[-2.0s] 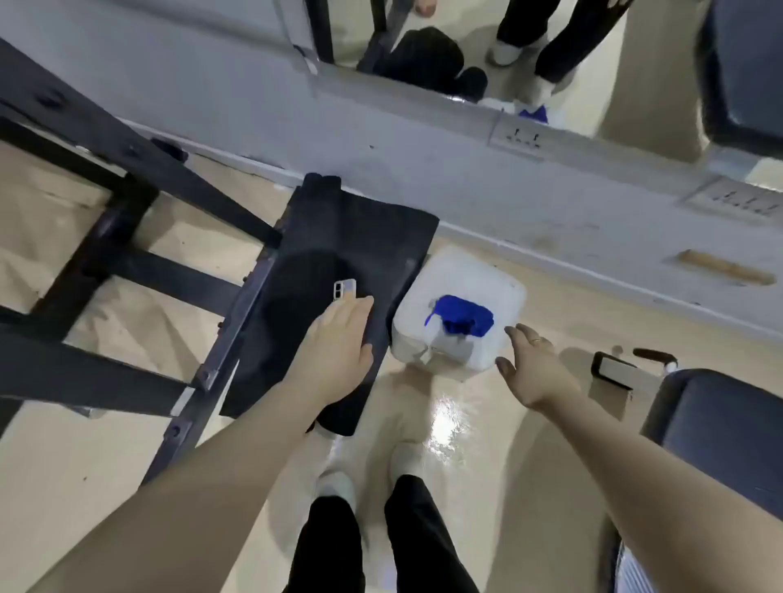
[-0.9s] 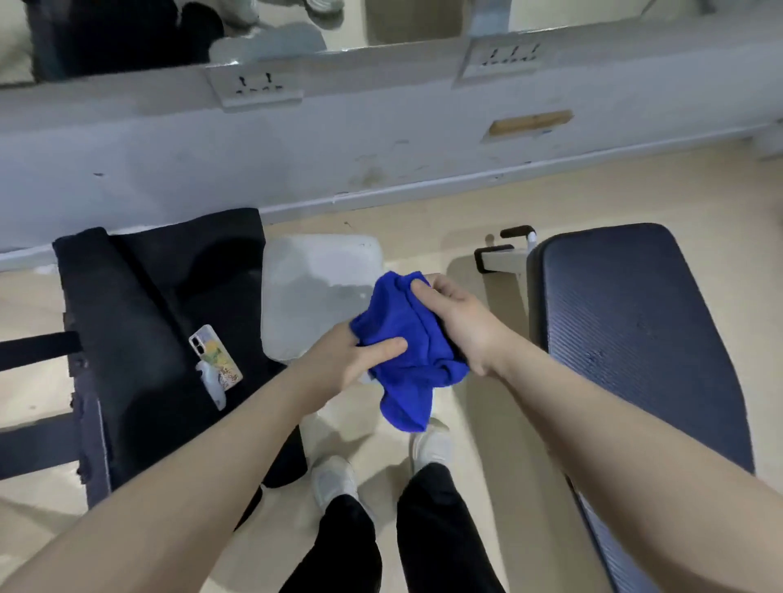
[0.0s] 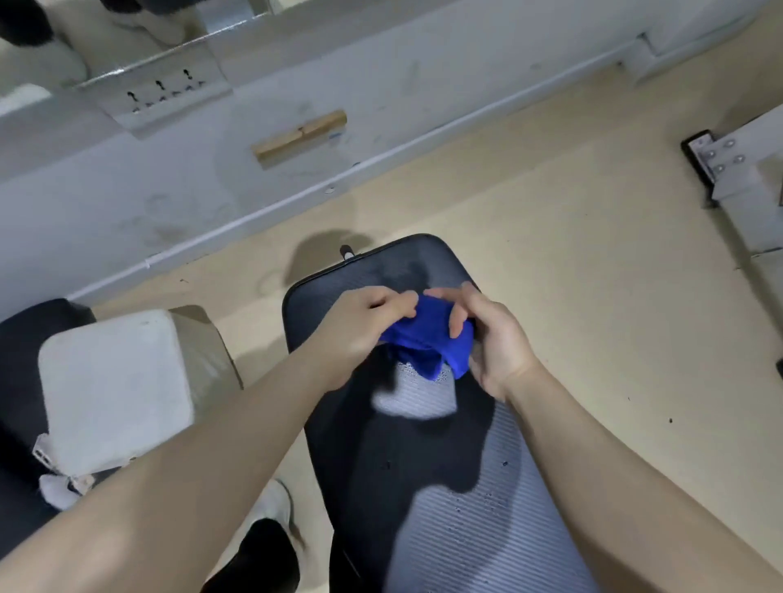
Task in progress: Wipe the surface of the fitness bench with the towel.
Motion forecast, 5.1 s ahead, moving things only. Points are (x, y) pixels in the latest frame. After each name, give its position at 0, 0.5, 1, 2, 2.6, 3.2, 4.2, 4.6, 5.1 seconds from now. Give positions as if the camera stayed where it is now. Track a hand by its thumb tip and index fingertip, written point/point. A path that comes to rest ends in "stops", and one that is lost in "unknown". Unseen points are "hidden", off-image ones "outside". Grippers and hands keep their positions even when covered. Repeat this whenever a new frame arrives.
blue towel: (428, 334) (457, 266) (413, 259) (380, 257) (284, 353) (336, 311) (365, 322) (398, 310) (439, 307)
left hand: (411, 298)/(417, 309) (395, 280)/(385, 235) (387, 303)/(357, 234) (292, 290)/(314, 287) (256, 302)/(286, 299) (292, 345)/(299, 336) (318, 411)/(283, 346) (313, 411)/(291, 355) (407, 388)/(314, 375)
right hand: (448, 299)/(446, 329) (469, 283)/(465, 243) (420, 296)/(408, 262) (367, 274)/(371, 252) (283, 380)/(270, 359) (336, 331)/(329, 302) (371, 352)/(356, 317) (405, 334)/(388, 303) (447, 331)/(431, 300)

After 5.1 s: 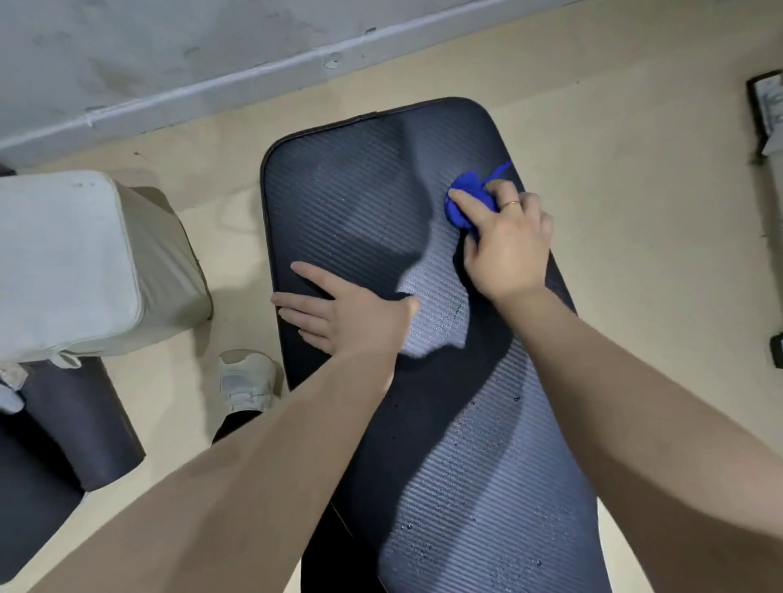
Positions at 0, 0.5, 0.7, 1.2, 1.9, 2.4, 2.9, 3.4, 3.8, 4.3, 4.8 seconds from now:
blue towel: (469, 202) (489, 218) (504, 240) (498, 215) (335, 270) (276, 344) (294, 384) (323, 374) (351, 381) (407, 263) (381, 213)
left hand: (412, 299)/(295, 269) (420, 302)/(296, 270) (420, 300)/(296, 268) (419, 304)/(297, 269) (260, 313)/(291, 274) (249, 312)/(262, 281) (256, 341)/(286, 330) (278, 379)/(302, 319) (318, 379)/(287, 315) (346, 280)/(266, 260) (317, 271)/(253, 244)
right hand: (473, 235)/(459, 192) (486, 254)/(472, 215) (504, 263)/(484, 235) (494, 240)/(480, 198) (335, 314)/(323, 264) (286, 367)/(262, 347) (309, 421)/(274, 382) (330, 414)/(308, 362) (352, 421)/(338, 367) (401, 287)/(403, 241) (375, 245)/(369, 196)

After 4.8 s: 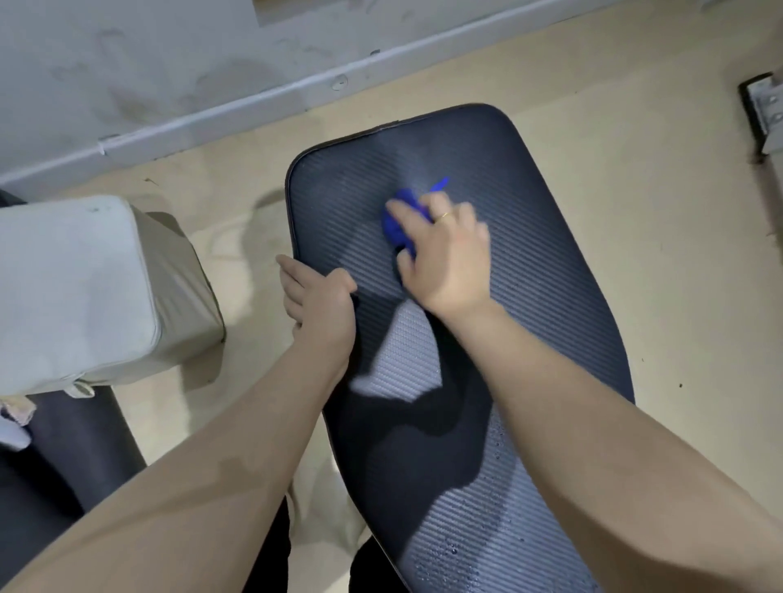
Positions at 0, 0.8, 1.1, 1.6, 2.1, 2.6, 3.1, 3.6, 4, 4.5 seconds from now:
blue towel: (407, 219) (391, 466) (461, 350) (453, 426) (462, 448) (476, 510) (536, 432) (546, 322) (590, 304) (591, 325)
left hand: (346, 280)/(278, 257) (331, 380)/(343, 381) (395, 391)/(313, 364) (439, 389)/(316, 360) (415, 409)/(322, 355) (486, 550)/(472, 446) (461, 446)/(449, 385) (450, 467)/(444, 362) stops
right hand: (403, 251)/(394, 203) (401, 500)/(369, 459) (456, 388)/(452, 341) (457, 471)/(445, 419) (465, 455)/(482, 397) (482, 505)/(476, 490) (530, 436)/(538, 399) (536, 344)/(517, 309) (578, 327)/(566, 288) (571, 352)/(567, 313)

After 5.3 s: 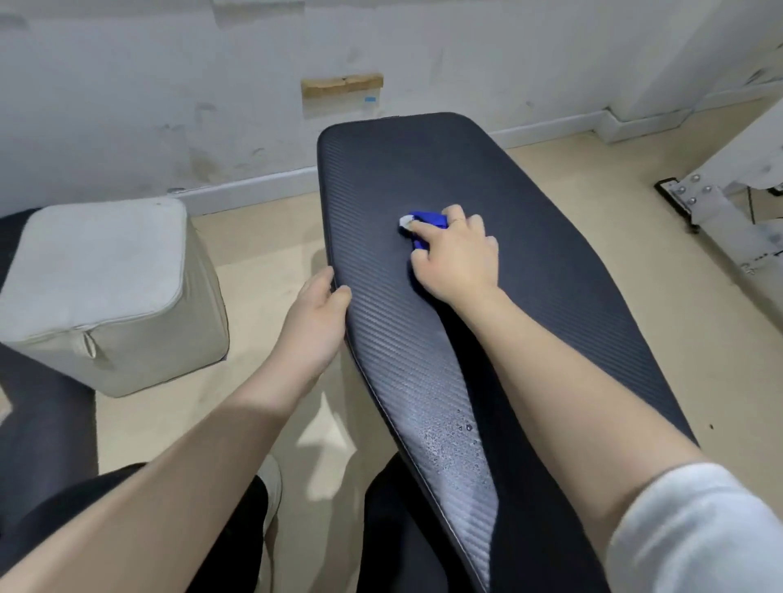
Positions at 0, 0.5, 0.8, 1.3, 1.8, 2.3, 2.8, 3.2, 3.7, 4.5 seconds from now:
blue towel: (427, 227) (384, 284) (414, 338) (498, 305) (545, 306) (575, 351) (563, 366) (467, 382) (432, 398) (472, 527)
left hand: (346, 288)/(368, 271) (340, 317)/(358, 305) (368, 328)/(373, 334) (454, 364)/(360, 316) (487, 375)/(387, 309) (552, 400)/(520, 324) (553, 425)/(528, 341) (477, 381)/(424, 318) (389, 347)/(431, 370) (403, 424)/(421, 415)
right hand: (424, 247)/(413, 223) (388, 311)/(365, 285) (425, 365)/(392, 343) (502, 328)/(473, 305) (548, 335)/(524, 309) (581, 378)/(550, 345) (574, 401)/(539, 364) (478, 421)/(447, 384) (450, 431)/(415, 400) (490, 565)/(443, 522)

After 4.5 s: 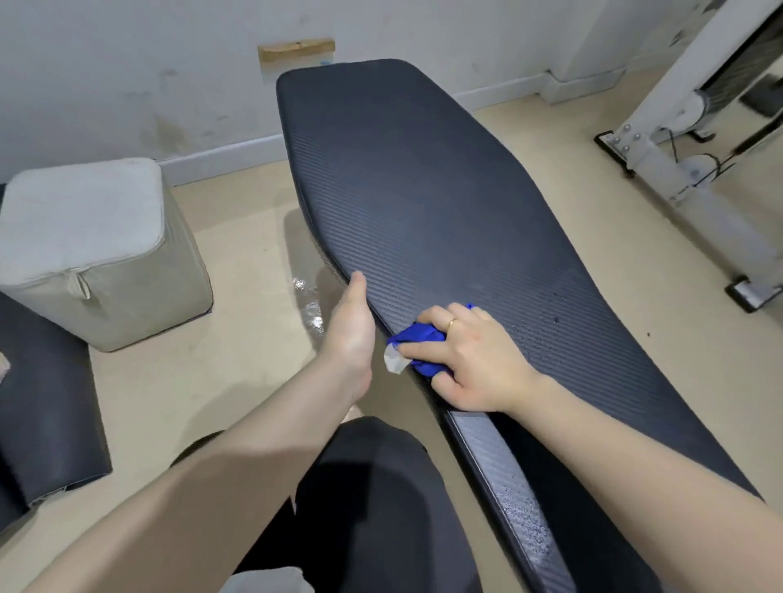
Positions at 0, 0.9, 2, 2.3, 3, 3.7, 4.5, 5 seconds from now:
blue towel: (420, 346) (472, 294) (524, 327) (559, 246) (469, 312) (467, 412) (501, 386) (541, 414)
left hand: (361, 274)/(378, 281) (413, 274)/(340, 284) (441, 445)/(448, 359) (452, 426)/(469, 349) (455, 418)/(466, 343) (414, 431)/(410, 372) (477, 449)/(453, 368) (488, 448)/(448, 373)
right hand: (433, 365)/(399, 350) (470, 310)/(452, 285) (526, 349)/(502, 321) (557, 261)/(539, 241) (470, 330)/(449, 301) (476, 441)/(445, 398) (499, 411)/(481, 369) (543, 441)/(514, 394)

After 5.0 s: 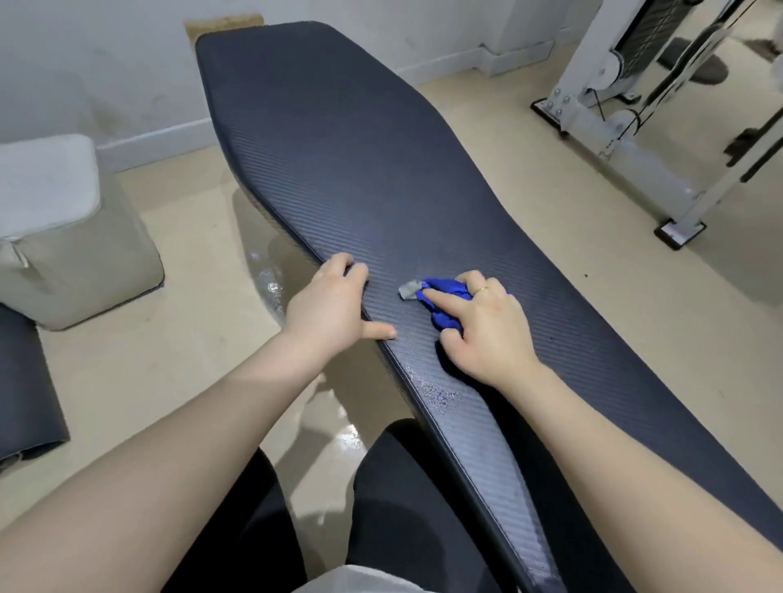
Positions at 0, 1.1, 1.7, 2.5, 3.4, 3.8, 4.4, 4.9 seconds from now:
blue towel: (445, 300) (515, 260) (415, 323) (431, 321) (535, 301) (528, 279) (444, 435) (478, 447)
left hand: (399, 332)/(365, 277) (464, 349)/(426, 271) (370, 320)/(359, 308) (374, 323)/(391, 319) (473, 330)/(432, 306) (466, 336)/(428, 308) (374, 370)/(395, 364) (465, 364)/(419, 374)
right hand: (446, 320)/(424, 289) (515, 277)/(492, 256) (422, 345)/(394, 323) (440, 350)/(409, 317) (538, 325)/(513, 297) (532, 303)/(509, 279) (460, 464)/(417, 434) (496, 477)/(450, 433)

